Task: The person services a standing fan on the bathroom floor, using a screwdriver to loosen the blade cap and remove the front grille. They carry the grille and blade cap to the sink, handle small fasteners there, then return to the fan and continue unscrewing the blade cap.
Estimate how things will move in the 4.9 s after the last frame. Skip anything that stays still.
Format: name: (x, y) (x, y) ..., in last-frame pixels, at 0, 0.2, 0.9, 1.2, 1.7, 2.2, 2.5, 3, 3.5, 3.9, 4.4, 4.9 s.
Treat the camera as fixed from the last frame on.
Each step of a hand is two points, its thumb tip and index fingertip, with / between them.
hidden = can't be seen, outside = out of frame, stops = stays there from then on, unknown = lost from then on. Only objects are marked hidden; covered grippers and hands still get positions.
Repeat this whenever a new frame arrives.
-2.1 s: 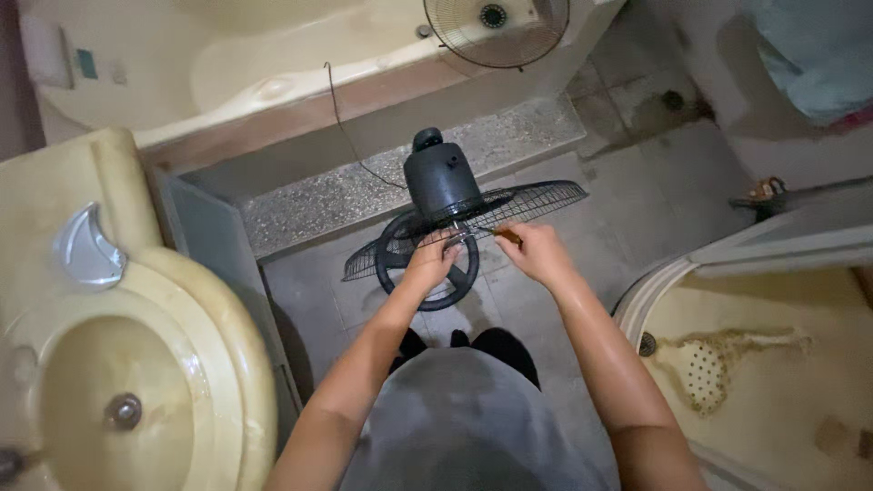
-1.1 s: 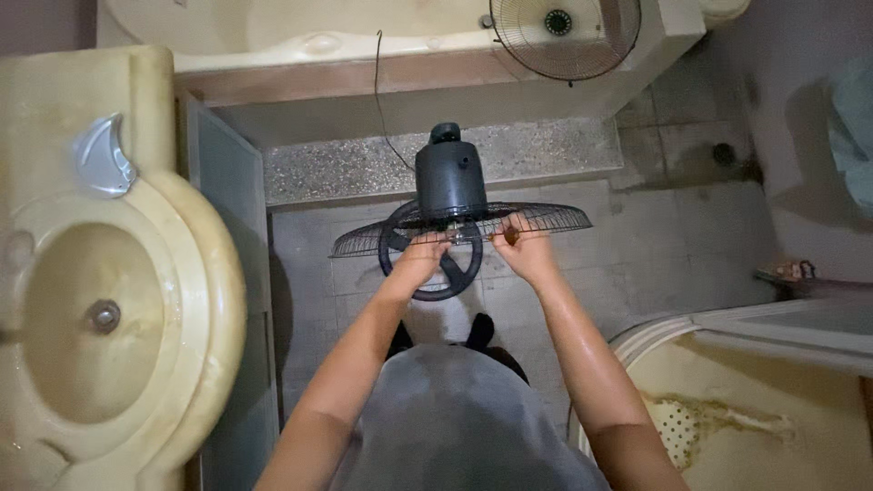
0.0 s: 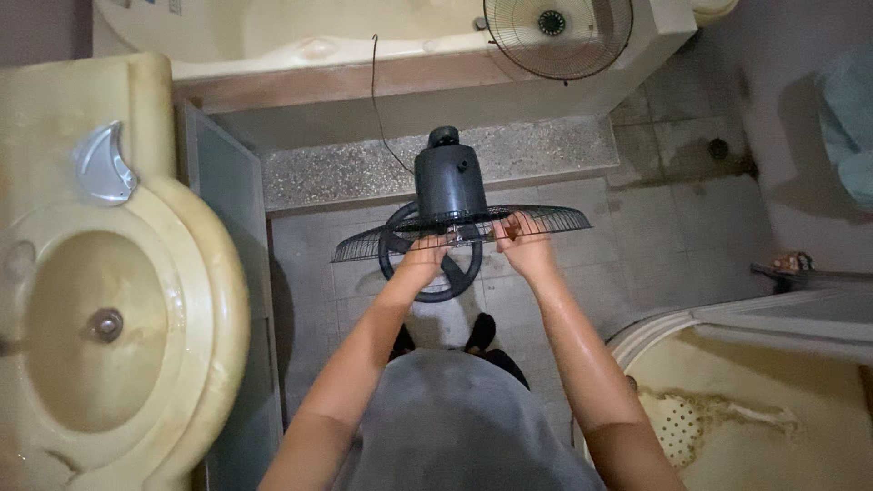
right hand: (495, 227)/(507, 226) (501, 228)/(508, 218) (481, 230)/(497, 220) (489, 242)/(501, 216) (498, 237)/(495, 224) (490, 231)/(504, 213) (499, 227)/(512, 231) (489, 242)/(498, 232) (493, 245)/(490, 235) (488, 224)/(492, 222) (486, 232)/(503, 229) (488, 244)/(495, 231)

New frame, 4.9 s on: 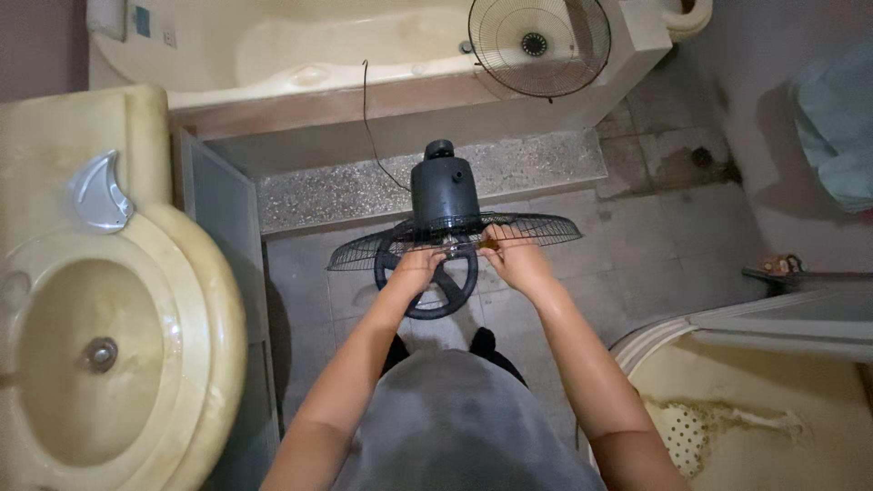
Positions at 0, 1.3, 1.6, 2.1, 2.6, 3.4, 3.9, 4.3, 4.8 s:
amber-handled screwdriver: (484, 244) (484, 241) (482, 241) (483, 245) (484, 278) (414, 353) (283, 462) outside outside
three-armed metal blade hub: (450, 250) (451, 248) (450, 248) (453, 250) (455, 275) (374, 366) (246, 474) outside outside
left hand: (443, 254)/(444, 249) (443, 255)/(443, 249) (442, 255)/(441, 250) (442, 258)/(444, 251) (442, 281)/(446, 272) (359, 374)/(358, 366) outside/(236, 489) outside outside
right hand: (484, 252)/(490, 240) (489, 244)/(494, 237) (490, 248)/(484, 243) (492, 255)/(487, 250) (494, 282)/(490, 276) (423, 366)/(413, 356) (282, 480)/(267, 466) outside outside

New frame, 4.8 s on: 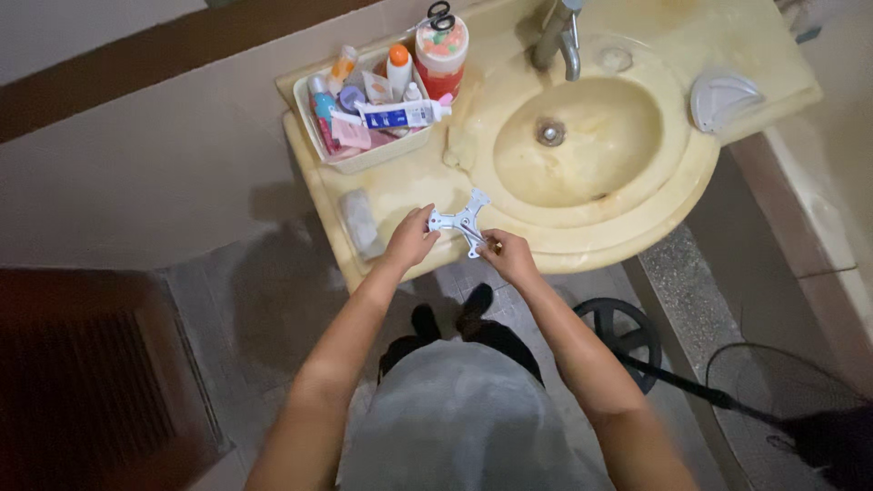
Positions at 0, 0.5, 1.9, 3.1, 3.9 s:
amber-handled screwdriver: (487, 241) (482, 222) (610, 330) outside outside
left hand: (437, 235)/(432, 206) (433, 212)/(430, 187) (567, 289)/(586, 266) outside (871, 430)/outside
right hand: (478, 252)/(484, 235) (472, 233)/(476, 220) (599, 321)/(600, 317) outside outside

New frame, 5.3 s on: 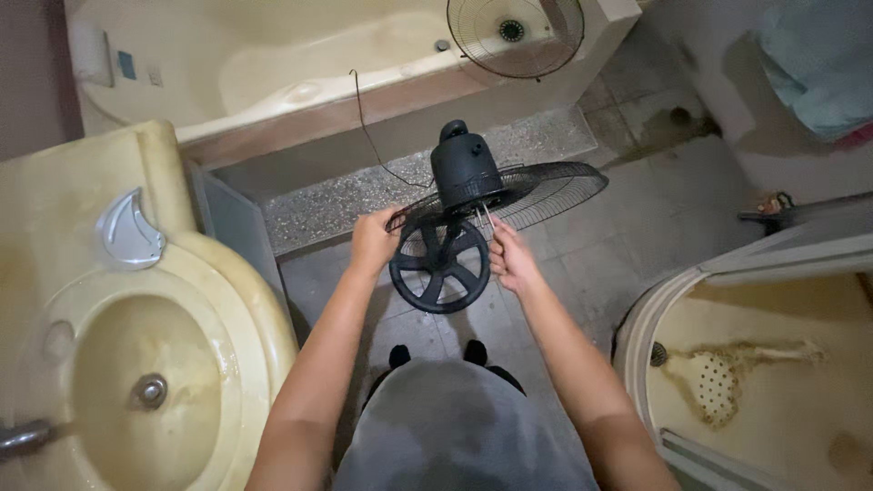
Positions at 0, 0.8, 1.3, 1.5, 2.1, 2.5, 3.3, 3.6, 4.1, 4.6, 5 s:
right hand: (496, 229)/(490, 217) (493, 233)/(491, 208) (497, 222)/(487, 227) (499, 225)/(485, 238) (492, 230)/(484, 241) (482, 234)/(485, 240) (490, 222)/(480, 239) (491, 231)/(482, 241) (489, 235)/(480, 242) (485, 233)/(499, 235) (481, 233)/(492, 237)

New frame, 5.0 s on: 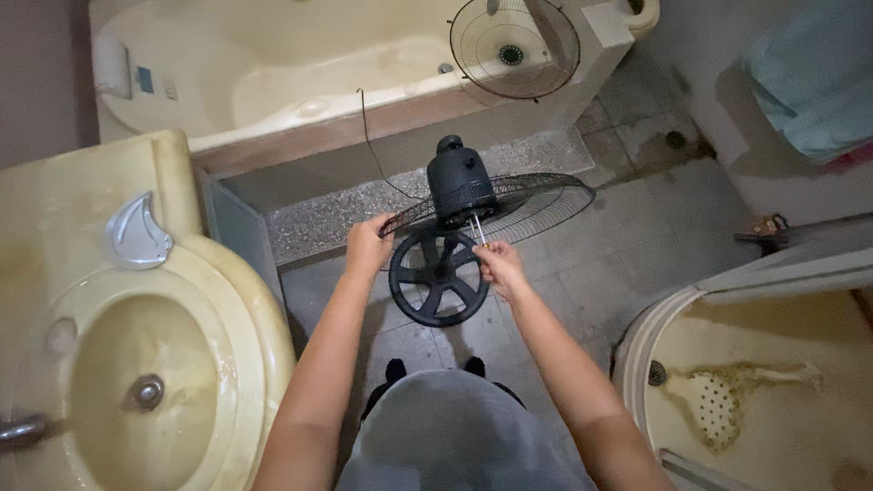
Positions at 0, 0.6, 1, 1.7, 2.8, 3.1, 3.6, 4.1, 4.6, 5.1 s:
right hand: (475, 244)/(486, 249) (484, 246)/(471, 254) (479, 247)/(483, 251) (477, 245)/(480, 258) (470, 251)/(479, 256) (469, 252)/(475, 257) (483, 251)/(464, 262) (480, 254)/(474, 259) stops

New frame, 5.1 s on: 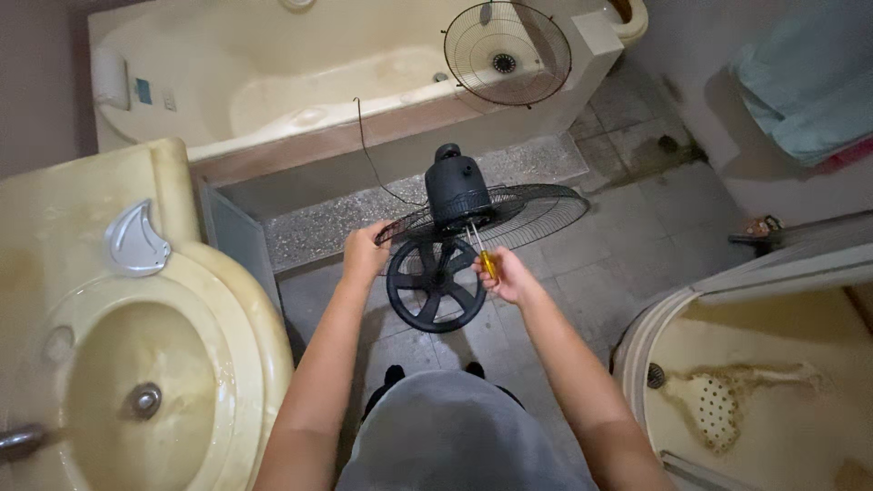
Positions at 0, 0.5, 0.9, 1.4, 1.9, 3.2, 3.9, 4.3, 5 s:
left hand: (389, 237)/(393, 223) (390, 230)/(395, 217) (393, 233)/(397, 218) (397, 226)/(400, 213) (460, 281)/(456, 264) (469, 210)/(484, 208) (471, 211)/(483, 210) stops
right hand: (488, 250)/(476, 258) (487, 245)/(476, 254) (482, 250)/(483, 253) (484, 243)/(488, 255) (493, 241)/(479, 252) (494, 239)/(484, 254) (491, 246)/(485, 256) (485, 247)/(494, 253) (487, 254)/(495, 258)

